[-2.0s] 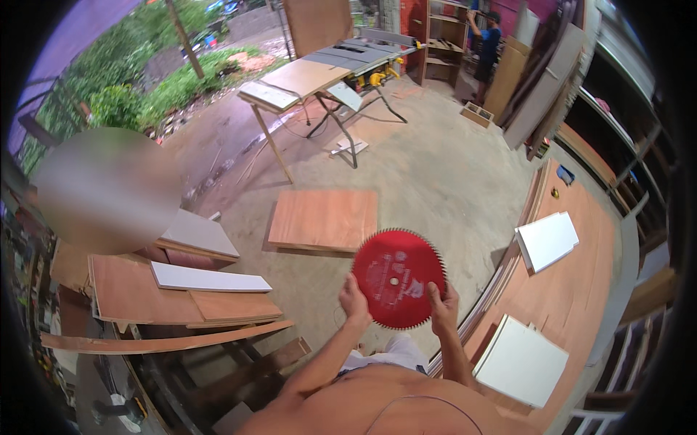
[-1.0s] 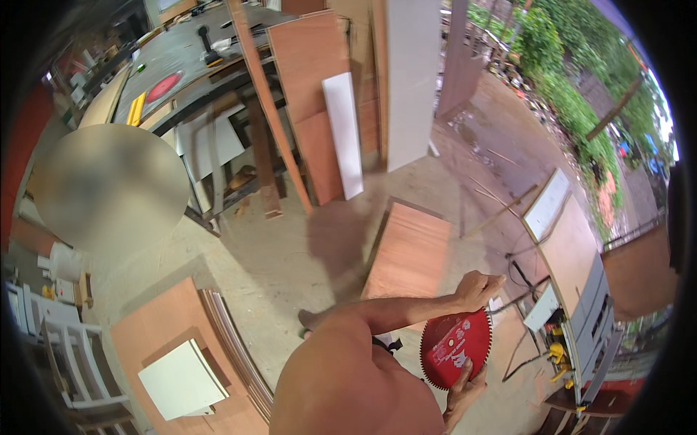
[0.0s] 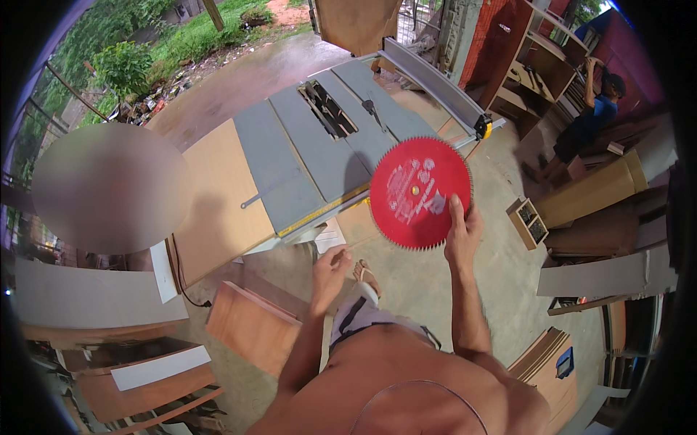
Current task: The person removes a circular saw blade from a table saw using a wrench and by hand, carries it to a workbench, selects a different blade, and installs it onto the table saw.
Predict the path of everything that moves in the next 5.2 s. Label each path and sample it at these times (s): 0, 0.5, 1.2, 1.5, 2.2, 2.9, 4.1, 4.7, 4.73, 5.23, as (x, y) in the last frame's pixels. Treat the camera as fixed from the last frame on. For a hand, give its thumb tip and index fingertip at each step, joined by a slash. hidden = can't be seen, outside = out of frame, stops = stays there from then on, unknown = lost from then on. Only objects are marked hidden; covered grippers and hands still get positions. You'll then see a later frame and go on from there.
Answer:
red circular saw blade: (418, 192) (359, 90) (334, 91) (329, 95) (321, 104) (320, 115) (320, 117) (321, 116) (321, 115) (328, 118)
left hand: (348, 256)/(345, 248) (333, 160)/(331, 160) (320, 126)/(318, 130) (316, 124)/(313, 127) (321, 94)/(307, 106) (316, 110)/(303, 103) (315, 110)/(295, 100) (318, 111)/(298, 103) (318, 111)/(299, 103) (329, 93)/(314, 74)
right hand: (456, 196)/(452, 190) (372, 84)/(370, 85) (343, 90)/(341, 86) (338, 96)/(338, 91) (322, 122)/(324, 111) (326, 141)/(328, 135) (327, 141)/(328, 139) (329, 135)/(333, 134) (331, 133)/(335, 133) (372, 122)/(370, 117)

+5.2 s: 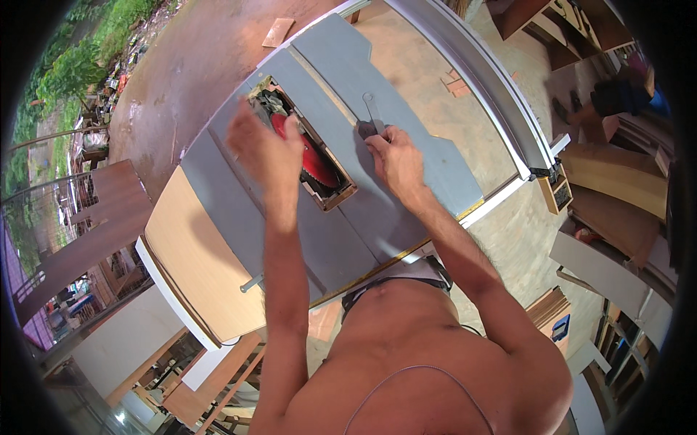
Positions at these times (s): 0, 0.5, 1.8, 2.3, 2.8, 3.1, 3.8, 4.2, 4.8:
small metal arbor nut: (393, 148) (412, 151) (412, 164) (417, 167) hidden hidden hidden hidden hidden
left hand: (294, 120)/(255, 99) (365, 134)/(368, 122) (295, 150)/(295, 149) (302, 153)/(298, 150) (318, 157)/(316, 139) (319, 163)/(317, 147) (310, 145)/(307, 137) stops
right hand: (375, 149)/(372, 139) (402, 151)/(403, 149) (399, 160)/(393, 157) (402, 163)/(395, 160) (409, 159)/(403, 159) (408, 159)/(403, 160) (411, 159)/(404, 161) (408, 156)/(400, 163) (333, 171)/(322, 157)

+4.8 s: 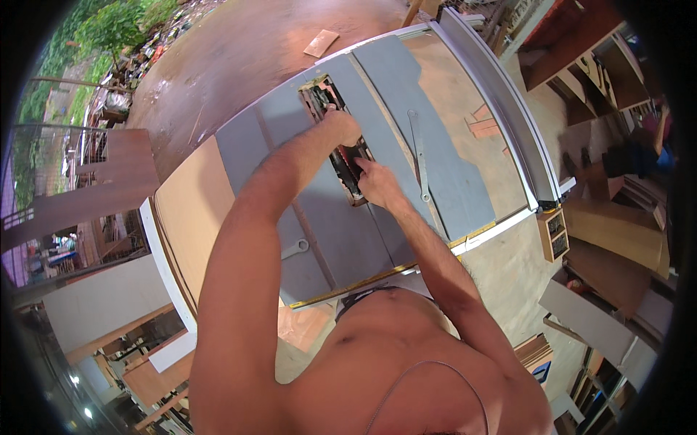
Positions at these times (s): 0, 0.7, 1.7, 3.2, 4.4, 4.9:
left hand: (344, 143)/(345, 140) (338, 147)/(339, 143) (346, 159)/(337, 144) (353, 166)/(342, 143) (352, 164)/(340, 143) (347, 166)/(338, 146)
right hand: (365, 174)/(357, 160) (408, 203)/(394, 188) (402, 200)/(391, 185) stops

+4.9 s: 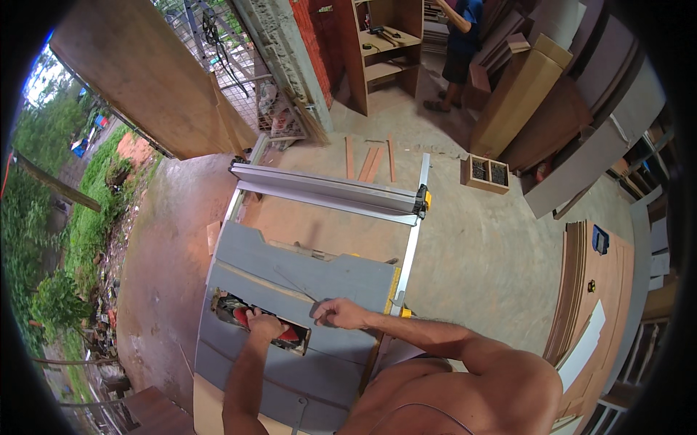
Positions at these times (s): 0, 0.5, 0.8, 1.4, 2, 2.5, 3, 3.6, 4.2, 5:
right hand: (330, 319)/(316, 318) (330, 319)/(315, 318) (331, 319)/(316, 318) (331, 319)/(316, 318) (331, 319)/(316, 319) (332, 318)/(316, 319) (331, 319)/(315, 318) (328, 319)/(314, 319) (302, 331)/(298, 333) (307, 328)/(305, 329)

